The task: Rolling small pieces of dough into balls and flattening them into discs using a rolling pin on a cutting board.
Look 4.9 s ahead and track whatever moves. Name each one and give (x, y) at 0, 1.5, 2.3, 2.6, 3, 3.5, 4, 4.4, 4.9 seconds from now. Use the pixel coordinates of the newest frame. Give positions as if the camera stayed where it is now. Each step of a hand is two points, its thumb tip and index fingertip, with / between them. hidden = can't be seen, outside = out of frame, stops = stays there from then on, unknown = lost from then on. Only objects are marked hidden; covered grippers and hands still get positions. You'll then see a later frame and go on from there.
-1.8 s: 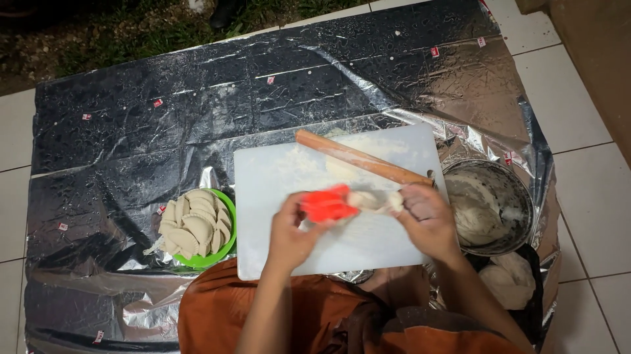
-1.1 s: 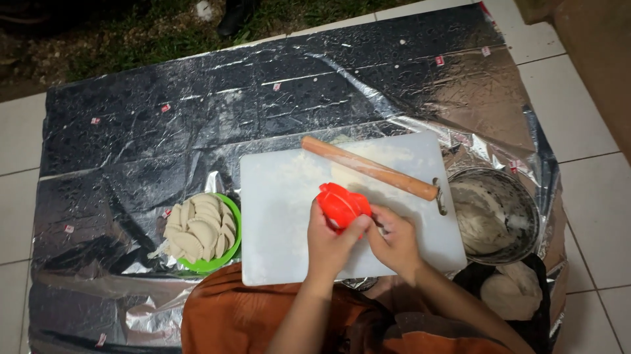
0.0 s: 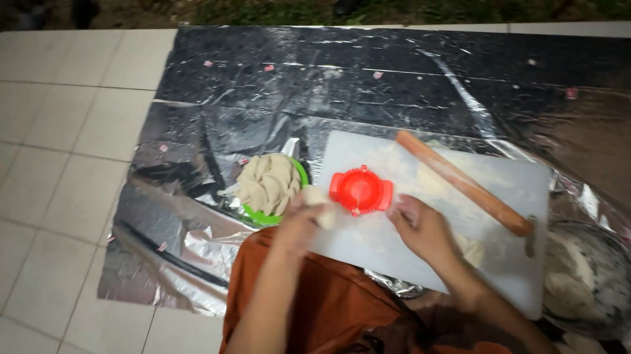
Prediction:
red dumpling mold: (361, 191) (361, 191) (361, 191) (361, 191) (361, 191) (359, 182) (358, 148) stops
half-moon dumpling: (319, 206) (240, 179) (259, 158) stops
small piece of dough: (469, 250) (441, 220) (450, 219) (444, 221) (449, 223) (433, 232) (430, 222) (436, 221) (435, 226)
left hand: (310, 203)/(298, 191) (242, 181)/(235, 174) (252, 162)/(236, 148) (372, 208)/(375, 194) (433, 224)/(431, 207) (364, 204)/(360, 181) (404, 222)/(404, 207) (438, 239)/(427, 205) (443, 229)/(442, 206)
right hand: (399, 217)/(409, 201) (478, 241)/(482, 241) (475, 243)/(480, 240) (455, 242)/(472, 232) (463, 241)/(472, 228) (426, 238)/(445, 212) (423, 233)/(432, 219) (470, 251)/(471, 230) (530, 250)/(524, 216)

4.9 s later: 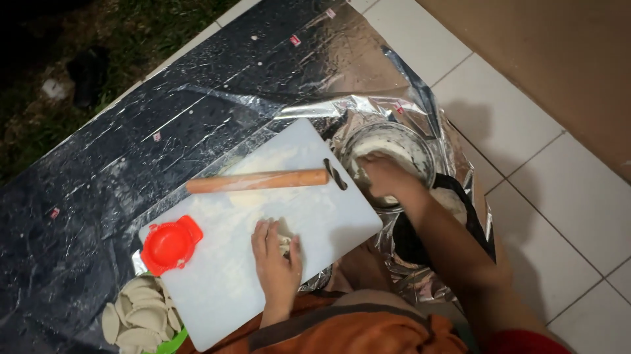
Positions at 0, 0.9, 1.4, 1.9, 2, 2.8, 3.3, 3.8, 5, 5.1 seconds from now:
right hand: (377, 181)/(356, 161) (363, 185)/(362, 173) (363, 162)/(361, 155) (372, 174)/(360, 149) (374, 171)/(360, 148) (365, 162)/(376, 156) (360, 162)/(386, 155) (376, 163)/(377, 162) (386, 190)/(380, 170) (387, 191)/(382, 173)

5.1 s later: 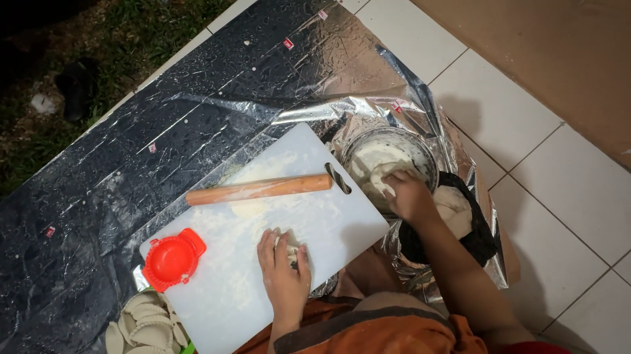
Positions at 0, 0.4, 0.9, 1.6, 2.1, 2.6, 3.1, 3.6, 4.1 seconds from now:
small piece of dough: (292, 252) (290, 253) (294, 252) (292, 253) (292, 250) (292, 250) (293, 253) (293, 250) (274, 252)
pinched lump of dough: hidden hidden hidden hidden hidden hidden hidden (406, 166) (296, 257)
left hand: (302, 248)/(290, 234) (302, 248)/(290, 235) (304, 248)/(291, 234) (304, 248)/(291, 235) (304, 247)/(292, 234) (304, 249)/(291, 235) (304, 250)/(291, 236) (304, 250)/(291, 237) (257, 252)/(268, 231)
right hand: (390, 196)/(383, 178) (387, 195)/(384, 177) (392, 189)/(388, 175) (394, 180)/(394, 165) (381, 181)/(378, 162) (390, 176)/(382, 162) (390, 172)/(386, 164) (413, 159)/(406, 150) (295, 271)/(289, 237)

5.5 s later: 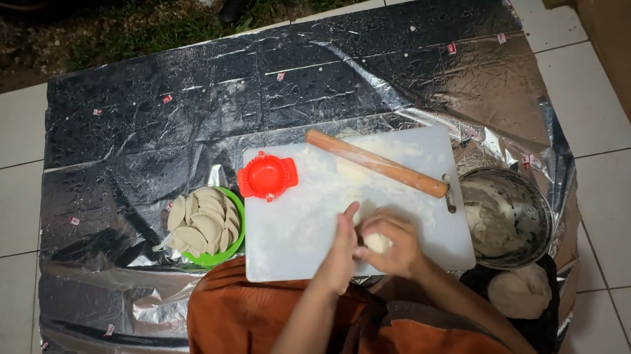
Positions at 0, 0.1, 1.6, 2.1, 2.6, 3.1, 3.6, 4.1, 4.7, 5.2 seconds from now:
small piece of dough: (376, 242) (383, 247) (352, 222) (352, 209) (338, 219) (358, 228) (324, 214) (338, 223) (366, 226) (328, 210)
left hand: (336, 220)/(359, 207) (338, 230)/(359, 217) (306, 195)/(337, 194) (340, 205)/(335, 187) (314, 190)/(331, 197) (301, 202)/(332, 201) (313, 197)/(309, 187) (311, 193)/(332, 194) (307, 203)/(335, 200) (307, 193)/(321, 193)
right hand: (357, 254)/(365, 242) (367, 251)/(378, 253) (341, 236)/(341, 213) (359, 203)/(354, 202) (356, 248)/(338, 207) (335, 245)/(347, 222) (365, 224)/(329, 207) (347, 247)/(332, 209) (344, 235)/(355, 228) (378, 206)/(340, 207)

